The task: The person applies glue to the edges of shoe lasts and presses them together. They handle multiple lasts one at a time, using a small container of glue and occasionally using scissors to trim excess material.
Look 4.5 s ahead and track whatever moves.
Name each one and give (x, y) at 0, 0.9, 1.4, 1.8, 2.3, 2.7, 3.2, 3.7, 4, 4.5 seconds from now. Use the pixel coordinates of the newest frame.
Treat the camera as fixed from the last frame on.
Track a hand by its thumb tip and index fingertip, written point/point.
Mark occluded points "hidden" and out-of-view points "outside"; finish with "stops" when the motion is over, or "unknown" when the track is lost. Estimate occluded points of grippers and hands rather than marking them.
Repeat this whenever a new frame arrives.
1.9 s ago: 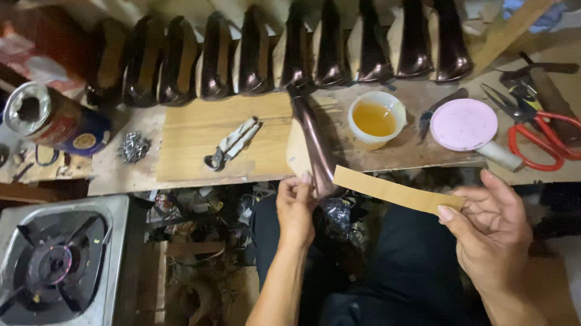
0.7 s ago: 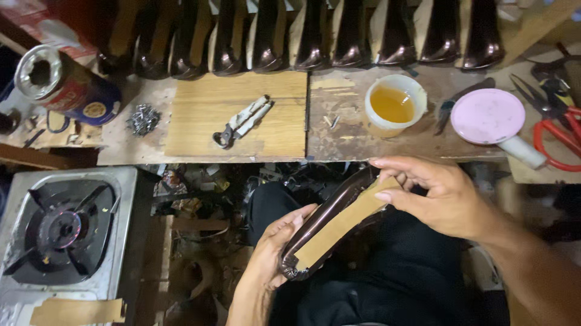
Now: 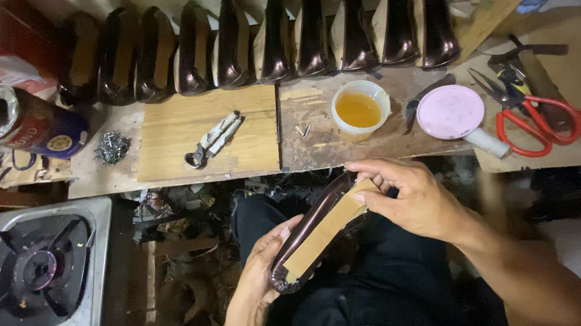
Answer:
glossy brown shoe on a last: (316, 232) (324, 230) (326, 226) (328, 230) (334, 231) (340, 216) (330, 215) (276, 245) (270, 234) (278, 180)
tan cardboard strip: (330, 228) (333, 227) (330, 228) (332, 230) (337, 229) (339, 220) (331, 214) (278, 249) (274, 238) (279, 182)
red-handled scissors: (525, 110) (525, 110) (525, 110) (525, 110) (525, 110) (525, 110) (525, 110) (525, 110) (525, 110) (534, 130)
left hand: (283, 229)/(304, 220) (288, 231)/(307, 222) (288, 234)/(308, 221) (291, 235)/(309, 223) (286, 246)/(309, 224) (301, 229)/(320, 217) (298, 231)/(310, 219) (248, 263)/(281, 237) (245, 252)/(269, 229) (240, 190)/(278, 161)
right hand: (359, 200)/(350, 168) (361, 203)/(354, 165) (372, 205)/(374, 160) (368, 199)/(369, 158) (367, 196)/(397, 132) (353, 183)/(396, 135) (329, 234)/(364, 173) (445, 161)/(468, 127) (531, 135)/(553, 109) (480, 151)/(512, 125)

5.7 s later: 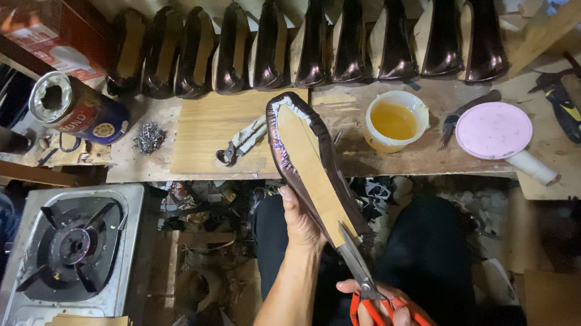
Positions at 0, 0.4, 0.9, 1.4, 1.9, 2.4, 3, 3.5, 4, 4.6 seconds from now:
glossy brown shoe on a last: (313, 169) (316, 173) (325, 182) (325, 185) (318, 185) (299, 211) (328, 200) (332, 197) (316, 201) (303, 222)
tan cardboard strip: (315, 177) (318, 181) (325, 190) (326, 190) (320, 187) (300, 214) (336, 203) (338, 194) (321, 201) (304, 223)
red-handled scissors: (367, 285) (363, 285) (359, 285) (356, 284) (374, 296) outside outside stops
thin cardboard offcut: hidden hidden hidden hidden hidden hidden (347, 245) (353, 250) (370, 305) hidden
left hand: (281, 192)/(316, 164) (285, 196)/(316, 167) (295, 205)/(319, 173) (294, 205)/(322, 176) (291, 198)/(308, 168) (269, 226)/(284, 198) (314, 219)/(309, 182) (328, 225)/(313, 185) (295, 211)/(302, 184) (270, 215)/(301, 199)
right hand: (344, 286)/(378, 297) (344, 287)/(377, 296) (346, 286)/(365, 304) (350, 285)/(354, 308) (375, 273)/(381, 295) outside (403, 239)/(410, 223) (361, 255)/(356, 228) (382, 306)/(372, 290) (396, 161)/(412, 125)

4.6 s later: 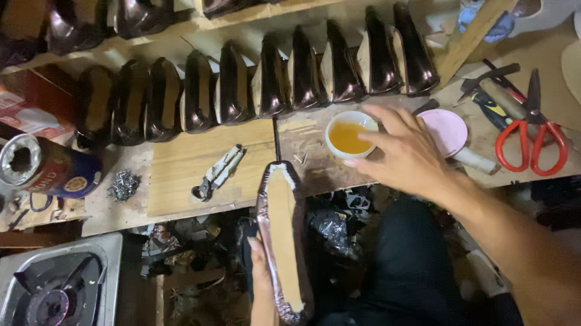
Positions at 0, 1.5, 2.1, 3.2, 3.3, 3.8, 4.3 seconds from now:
glossy brown shoe on a last: (283, 240) (308, 240) (307, 228) outside outside outside outside
tan cardboard strip: (284, 240) (312, 241) (308, 228) hidden hidden hidden hidden
left hand: (250, 237)/(280, 217) (278, 235)/(305, 210) (276, 219)/(300, 201) (287, 145)/(284, 137) (285, 147)/(283, 142) (287, 153)/(285, 147) (286, 153)/(284, 148)
right hand: (355, 168)/(363, 134) (338, 265)/(319, 241) (331, 313)/(311, 287) (420, 23)/outside outside outside (407, 3)/outside

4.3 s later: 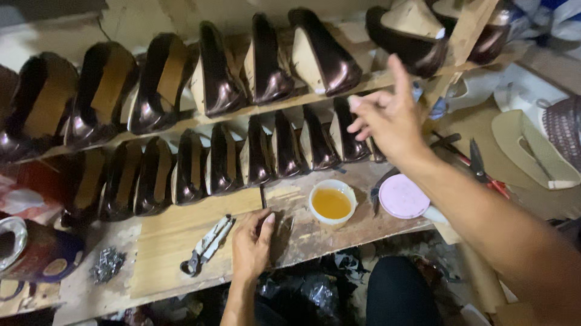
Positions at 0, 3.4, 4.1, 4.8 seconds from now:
glossy brown shoe on a last: (407, 38) hidden hidden (426, 71)
left hand: (271, 218)/(268, 213) (269, 220)/(267, 216) (269, 220)/(267, 216) (272, 232)/(273, 226)

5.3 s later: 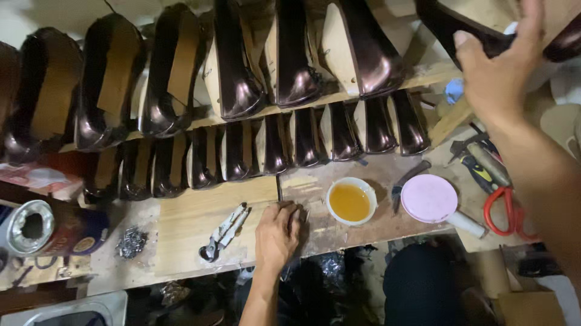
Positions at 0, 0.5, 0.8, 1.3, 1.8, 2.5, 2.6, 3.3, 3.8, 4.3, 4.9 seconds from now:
glossy brown shoe on a last: (472, 27) (468, 17) (498, 174) (315, 274) (303, 293) (318, 307) (318, 308) (331, 310) (322, 308) (318, 309) (326, 317)
left hand: (294, 215)/(294, 205) (292, 209)/(291, 202) (293, 208)/(292, 202) (300, 266)/(314, 244) (276, 275)/(293, 249) (292, 277)/(306, 242) (295, 277)/(307, 242) (314, 277)/(323, 245) (298, 277)/(305, 245) (290, 274)/(306, 247) (308, 281)/(321, 249)
right hand: (469, 48)/outside (466, 58)/(514, 11) (501, 222)/outside outside/(352, 297) (339, 220)/(342, 190) (353, 260)/(350, 254) (351, 311)/(336, 292) (344, 323)/(329, 314) (343, 229)/(345, 209) (348, 230)/(353, 229) (342, 315)/(325, 306)

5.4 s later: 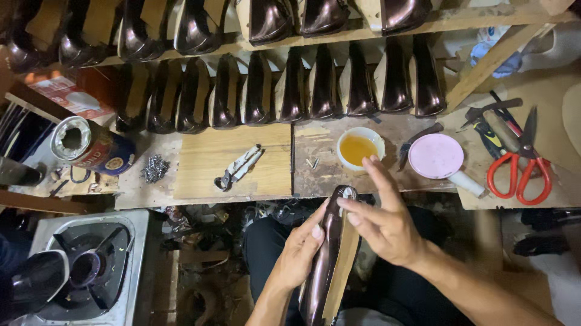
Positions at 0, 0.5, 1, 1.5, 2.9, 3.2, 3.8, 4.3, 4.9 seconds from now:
glossy brown shoe on a last: (330, 256) (318, 247) (329, 249) (329, 252) (272, 228) (304, 237) (310, 214) (317, 213) (318, 215)
left hand: (319, 229)/(327, 202) (296, 229)/(304, 198) (313, 238)/(316, 201) (320, 245)/(319, 204) (235, 221)/(278, 198) (255, 232)/(309, 210) (277, 216)/(295, 187) (292, 214)/(304, 186) (293, 209)/(308, 188)
right hand: (350, 223)/(339, 212) (358, 169)/(365, 163) (333, 228)/(326, 198) (344, 222)/(334, 205) (381, 204)/(359, 168) (352, 167)/(357, 146) (346, 221)/(341, 219) (323, 273)/(307, 255) (322, 279)/(305, 263)

